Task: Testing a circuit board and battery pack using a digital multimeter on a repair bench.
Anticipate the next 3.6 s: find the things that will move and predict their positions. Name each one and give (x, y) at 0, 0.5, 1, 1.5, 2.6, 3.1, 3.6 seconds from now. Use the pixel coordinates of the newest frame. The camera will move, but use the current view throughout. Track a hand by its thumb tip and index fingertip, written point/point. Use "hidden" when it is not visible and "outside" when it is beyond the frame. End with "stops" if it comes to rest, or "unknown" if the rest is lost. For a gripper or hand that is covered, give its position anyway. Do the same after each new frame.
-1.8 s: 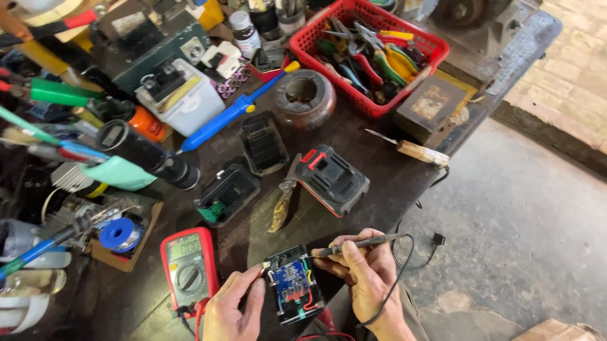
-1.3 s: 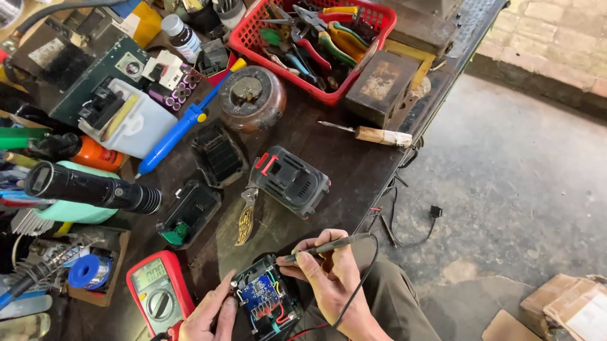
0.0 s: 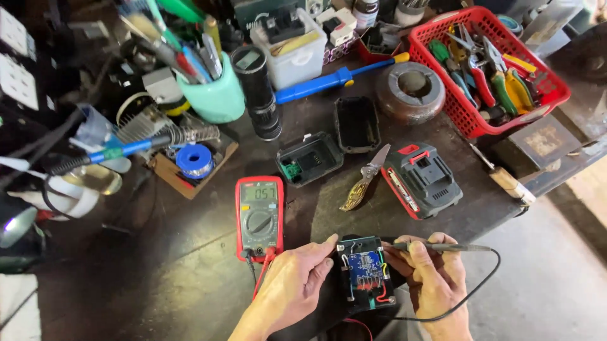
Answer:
open battery pack with blue circuit board: (365, 273) (365, 273) (365, 273) (362, 276) (377, 272) (377, 270) (379, 267)
black multimeter probe: (432, 247) (431, 249) (431, 249) (430, 253) (448, 255) stops
red multimeter probe: hidden hidden hidden (322, 283) (341, 285) stops
left hand: (329, 262)/(338, 238) (315, 261)/(331, 248) (324, 266)/(335, 244) (324, 290)/(327, 291) (345, 293)/(331, 311) (343, 289)/(351, 291) (345, 290)/(343, 302)

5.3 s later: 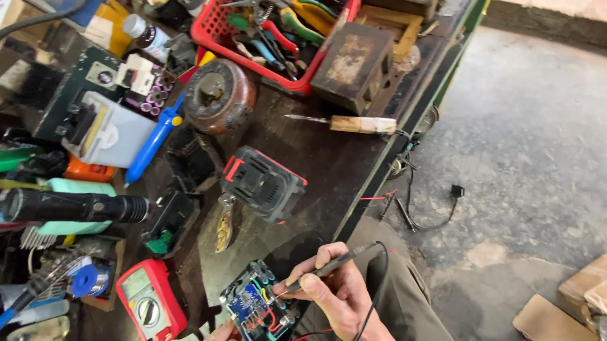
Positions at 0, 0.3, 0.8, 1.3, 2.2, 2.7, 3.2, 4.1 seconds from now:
black multimeter probe: (322, 271) (314, 275) (304, 321) (303, 332) (295, 331) outside outside outside
red multimeter probe: hidden hidden (247, 319) (243, 319) (237, 325) (223, 334) outside (227, 340)
left hand: (237, 326)/(246, 313) (241, 333)/(252, 314) (245, 327)/(251, 300) (241, 328)/(249, 299) (235, 333)/(249, 312) outside/(241, 331) outside outside
right hand: (308, 274)/(319, 268) (300, 284)/(311, 274) (280, 313)/(296, 322) (273, 316)/(289, 325) (270, 319)/(281, 334) (251, 331)/outside outside (261, 339)/(283, 332)

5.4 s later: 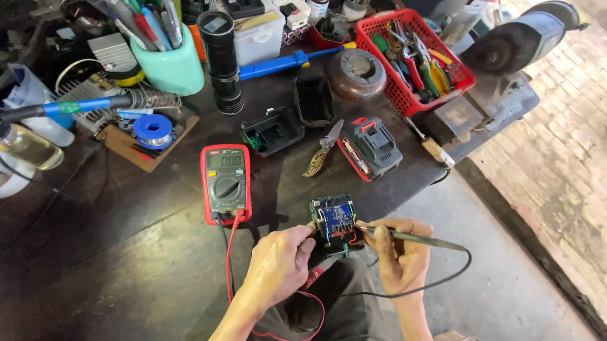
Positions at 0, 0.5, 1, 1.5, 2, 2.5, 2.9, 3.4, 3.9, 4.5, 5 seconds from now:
red multimeter probe: (311, 234) (312, 234) (309, 260) (316, 264) (316, 259) (317, 258) (313, 257) (316, 254) (316, 261) stops
left hand: (308, 242)/(302, 251) (308, 242)/(303, 255) (315, 268)/(315, 252) (317, 268)/(311, 283) (316, 264)/(317, 275) (318, 262)/(318, 271) (319, 262)/(319, 238) (319, 255)/(322, 258) (318, 268)/(325, 253) (319, 267)/(327, 254) (317, 272)/(324, 266)
right hand: (380, 230)/(395, 234) (381, 229)/(388, 230) (379, 230)/(379, 235) (386, 233)/(406, 232) (387, 234)/(406, 232) (386, 233)/(406, 231) (382, 233)/(402, 231) (378, 228)/(385, 232) (382, 227)/(402, 225) stops

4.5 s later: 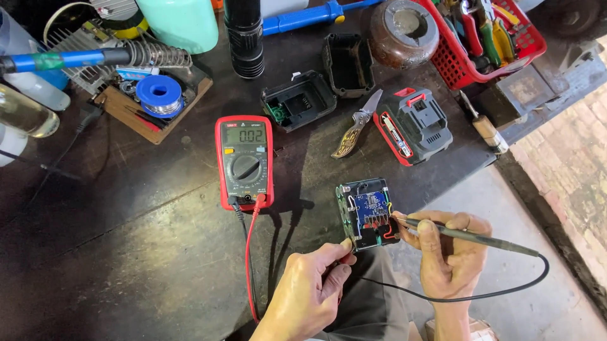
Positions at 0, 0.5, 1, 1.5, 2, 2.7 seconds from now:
black multimeter probe: (469, 236) (466, 233) (467, 232) (461, 236) (458, 234) (457, 250)
left hand: (348, 265)/(357, 250) (345, 270)/(352, 263) (348, 266)/(347, 264) (350, 261)/(347, 263) (353, 262)/(353, 259) (342, 259)/(342, 250)
right hand: (429, 225)/(455, 226) (427, 225)/(451, 225) (420, 225)/(445, 224) (416, 226)/(437, 228) (430, 216)/(415, 221) (447, 241)/(458, 247)

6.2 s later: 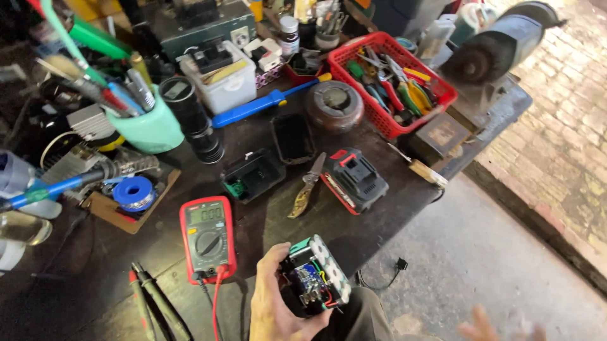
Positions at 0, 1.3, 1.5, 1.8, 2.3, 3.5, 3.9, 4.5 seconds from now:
open battery pack with blue circuit board: (315, 276) (308, 264) (307, 263) (306, 261) (312, 261) (309, 269) stops
left hand: (331, 304)/(285, 249) (326, 283)/(277, 239) (325, 287)/(277, 240) (325, 288)/(275, 243) (317, 286)/(284, 249) (325, 311)/(269, 262) (310, 328)/(289, 308) outside/(8, 327)

